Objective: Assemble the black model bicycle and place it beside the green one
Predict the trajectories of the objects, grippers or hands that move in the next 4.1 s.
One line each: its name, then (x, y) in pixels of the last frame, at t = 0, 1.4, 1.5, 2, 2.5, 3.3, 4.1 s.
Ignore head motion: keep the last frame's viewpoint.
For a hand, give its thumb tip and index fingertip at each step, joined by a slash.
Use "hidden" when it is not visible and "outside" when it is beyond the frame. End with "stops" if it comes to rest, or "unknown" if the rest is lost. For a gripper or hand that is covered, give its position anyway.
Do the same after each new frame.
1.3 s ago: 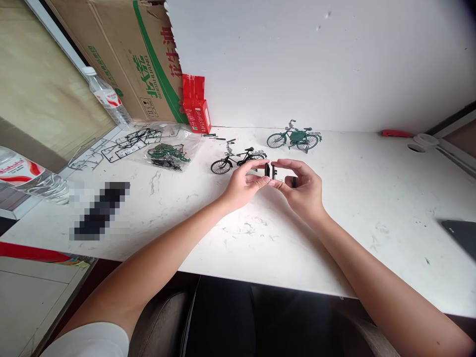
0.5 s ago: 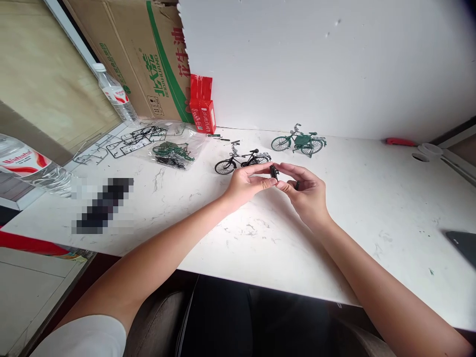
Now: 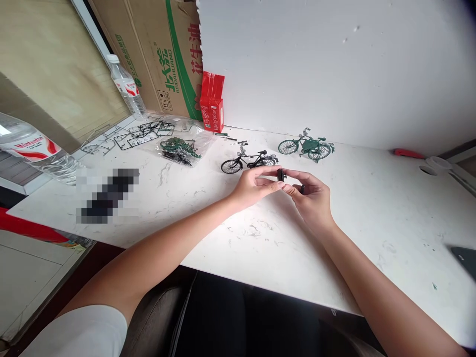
black model bicycle: (248, 161) (248, 161) (248, 161) (248, 161) (248, 161) (248, 161) (259, 163)
small black plastic bicycle part: (282, 176) (276, 178) (276, 179) (278, 178) (282, 179) (286, 175) (272, 184)
left hand: (285, 185)/(282, 168) (286, 182)/(272, 177) (285, 182)/(270, 178) (287, 181)/(273, 178) (290, 185)/(283, 179) (282, 179)/(280, 156) (252, 165)/(249, 164)
right hand: (281, 185)/(286, 172) (280, 184)/(280, 178) (280, 184)/(280, 179) (282, 183)/(282, 182) (280, 184)/(278, 177) (283, 182)/(282, 185) (276, 184)/(279, 182)

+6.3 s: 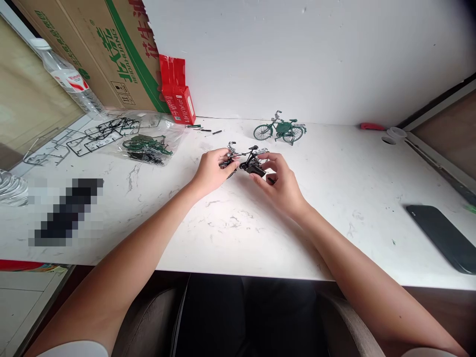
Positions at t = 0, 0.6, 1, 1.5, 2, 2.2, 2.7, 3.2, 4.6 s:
black model bicycle: (243, 162) (250, 165) (251, 166) (252, 165) (252, 166) (252, 165) (254, 166) (259, 163) (284, 140)
small black plastic bicycle part: (256, 171) (257, 169) (256, 168) (256, 167) (257, 167) (257, 167) (257, 167) (264, 163) (287, 140)
left hand: (240, 162)/(236, 162) (249, 171)/(247, 165) (249, 171)/(247, 166) (254, 171)/(249, 170) (252, 169)/(240, 176) (254, 170)/(242, 175) (248, 181)/(245, 175) (246, 176)/(244, 165) (242, 172)/(237, 156)
right hand: (252, 174)/(256, 160) (258, 168)/(268, 159) (260, 167)/(261, 163) (258, 168)/(268, 160) (261, 166)/(266, 156) (265, 162)/(264, 153) (268, 167)/(265, 152) (280, 159)/(275, 155) (313, 138)/(320, 134)

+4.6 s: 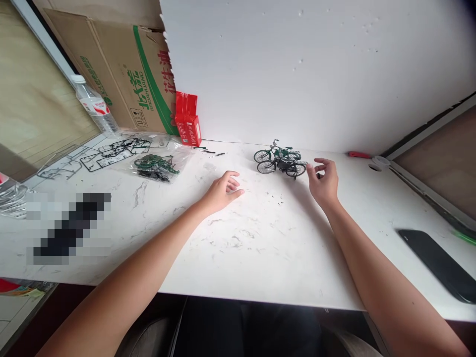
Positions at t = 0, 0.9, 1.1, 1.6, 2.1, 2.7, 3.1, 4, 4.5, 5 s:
clear plastic bag: (160, 162) (160, 162) (160, 162) (160, 162) (160, 162) (163, 158) (158, 156) (151, 138) (183, 138) (236, 173)
bunch of green bicycle parts: (155, 164) (155, 164) (155, 164) (155, 164) (155, 164) (158, 161) (152, 158) (150, 156) (171, 150) (211, 174)
left hand: (243, 192)/(238, 177) (240, 190)/(239, 189) (240, 190)/(239, 190) (212, 170)/(215, 170) (156, 159)/(135, 151) (157, 158)/(132, 153) (151, 156)/(127, 143) (146, 152)/(117, 145) (166, 146)/(161, 144) (210, 162)/(211, 161)
right hand: (306, 165)/(313, 161) (275, 186)/(272, 189) (277, 183)/(274, 185) (287, 174)/(285, 177) (296, 172)/(307, 166) (292, 174)/(304, 167) (292, 175)/(305, 167) (292, 176)/(305, 168) (291, 176)/(303, 167) (295, 170)/(278, 182)

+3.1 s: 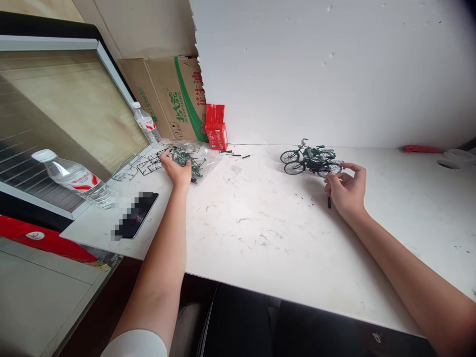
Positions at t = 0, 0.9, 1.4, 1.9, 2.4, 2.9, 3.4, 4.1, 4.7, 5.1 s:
clear plastic bag: (195, 162) (190, 147) (216, 146) (264, 175) (267, 192) (273, 198) (271, 197) (271, 193) (266, 192) (266, 192)
bunch of green bicycle parts: (190, 164) (189, 162) (207, 157) (241, 176) (253, 189) (255, 194) (254, 193) (255, 188) (256, 188) (261, 191)
left hand: (188, 162)/(170, 152) (184, 159)/(163, 154) (201, 153)/(196, 151) (238, 165)/(239, 164) (252, 183)/(251, 173) (248, 186)/(235, 192) (250, 185)/(237, 191) (249, 168)/(236, 179) (248, 161)/(235, 174) (251, 160)/(238, 174)
right hand: (326, 176)/(342, 168) (326, 178)/(342, 168) (325, 178)/(339, 167) (328, 170)/(309, 184) (296, 185)/(305, 204) (296, 184)/(306, 204) (297, 184)/(307, 204) (299, 181)/(312, 201) (295, 184)/(312, 207) (295, 185)/(310, 208)

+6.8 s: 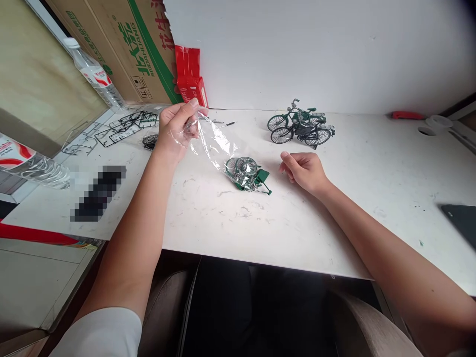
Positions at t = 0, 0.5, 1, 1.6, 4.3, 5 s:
clear plastic bag: (214, 147) (204, 140) (192, 131) (175, 94) (148, 121) (148, 121)
left hand: (198, 94)/(188, 121) (180, 95)/(171, 114) (167, 89)/(158, 110) (131, 78)/(143, 111) (199, 132)/(201, 145) (201, 133)/(202, 146)

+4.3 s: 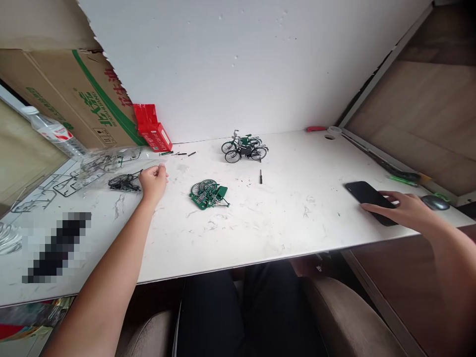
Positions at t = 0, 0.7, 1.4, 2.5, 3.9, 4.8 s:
left hand: (163, 165)/(167, 176) (166, 166)/(169, 177) (168, 167)/(170, 178) (171, 167)/(173, 178) (226, 195)/(224, 185) (226, 189)/(224, 180)

